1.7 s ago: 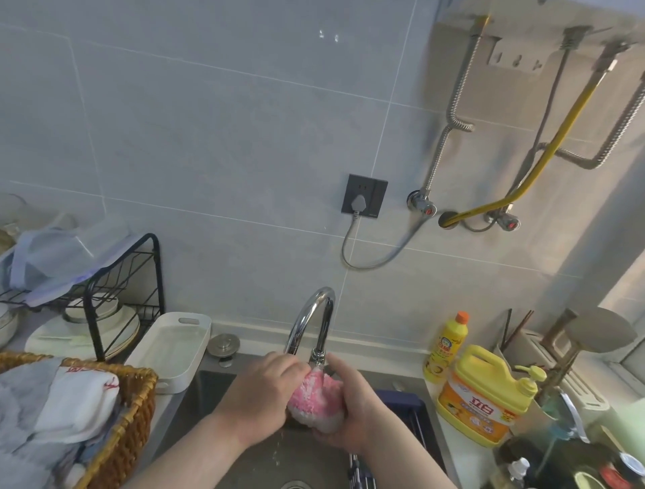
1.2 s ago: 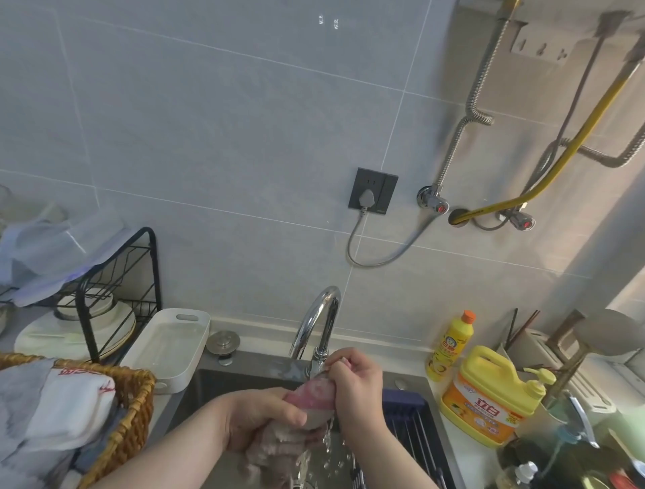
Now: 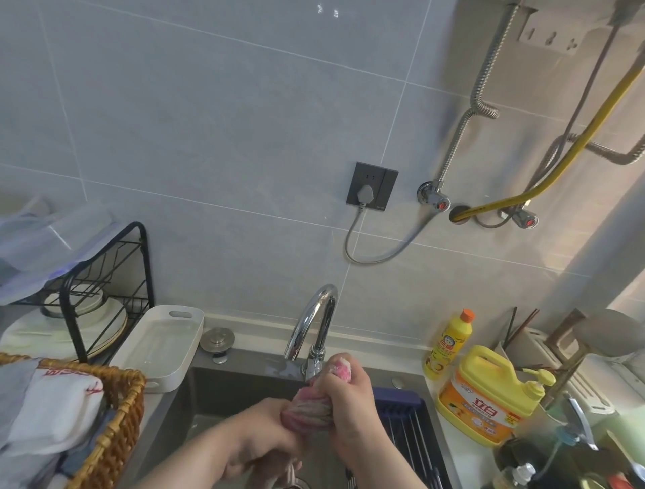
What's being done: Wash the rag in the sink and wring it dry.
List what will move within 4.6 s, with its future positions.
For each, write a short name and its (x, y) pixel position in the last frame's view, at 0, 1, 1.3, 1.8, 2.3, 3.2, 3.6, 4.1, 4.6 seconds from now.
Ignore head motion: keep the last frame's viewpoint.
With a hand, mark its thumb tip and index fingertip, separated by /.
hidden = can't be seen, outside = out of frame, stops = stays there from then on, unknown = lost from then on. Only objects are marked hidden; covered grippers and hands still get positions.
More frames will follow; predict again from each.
pink and white striped rag: (309, 408) (300, 413) (294, 416) (305, 402) (299, 420) (308, 440) (304, 413) (308, 406) (297, 419)
left hand: (303, 457)/(309, 445) (301, 437)/(295, 426) (302, 461)/(314, 439) (282, 424)/(279, 403) (301, 442)/(295, 431) (287, 480)/(282, 453) (306, 442)/(296, 444) (293, 421)/(288, 412) (288, 436)/(281, 423)
right hand: (320, 389)/(327, 377) (311, 390)/(321, 397) (316, 386)/(317, 390) (336, 371)/(318, 405) (320, 392)/(325, 400) (297, 403)/(307, 421) (316, 386)/(322, 387) (331, 350)/(324, 384) (312, 392)/(318, 412)

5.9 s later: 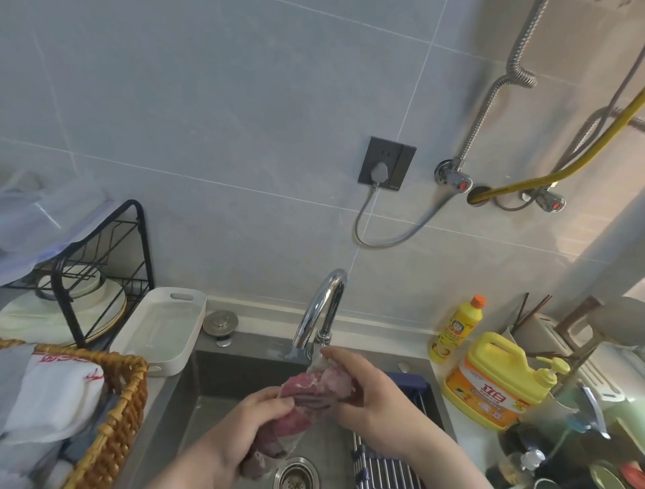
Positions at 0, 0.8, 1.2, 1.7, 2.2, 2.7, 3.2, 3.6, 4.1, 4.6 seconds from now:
pink and white striped rag: (302, 405) (356, 471) outside outside outside outside outside outside outside outside
left hand: (300, 420)/(310, 410) (355, 442)/(349, 441) (436, 481)/(407, 456) (405, 461)/(430, 459) (460, 445)/(436, 434) outside/(470, 487) (475, 399)/(484, 399) (344, 462)/outside outside/(417, 416) (402, 466)/(431, 416)
right hand: (332, 408)/(317, 355) (405, 417)/(402, 383) (423, 480)/(416, 479) (468, 481)/(439, 459) outside/(445, 466) outside outside (542, 476)/(514, 424) outside/(509, 404) (513, 466)/(506, 399)

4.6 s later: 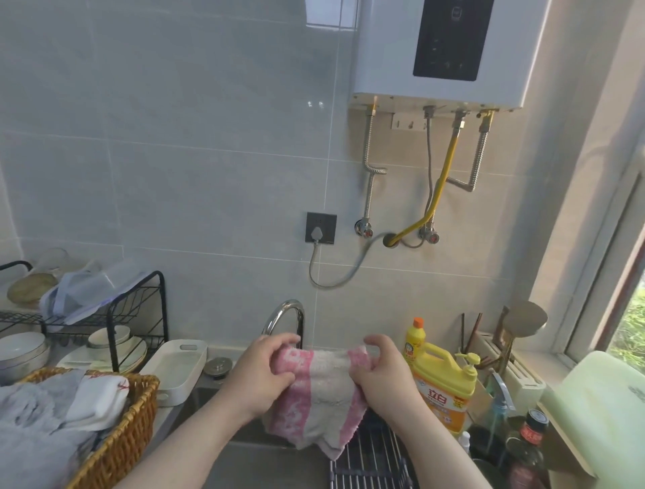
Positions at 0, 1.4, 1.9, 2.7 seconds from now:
pink and white striped rag: (319, 397) outside outside outside
left hand: (292, 375)/(303, 341) outside outside outside
right hand: (357, 371)/(359, 338) outside outside outside

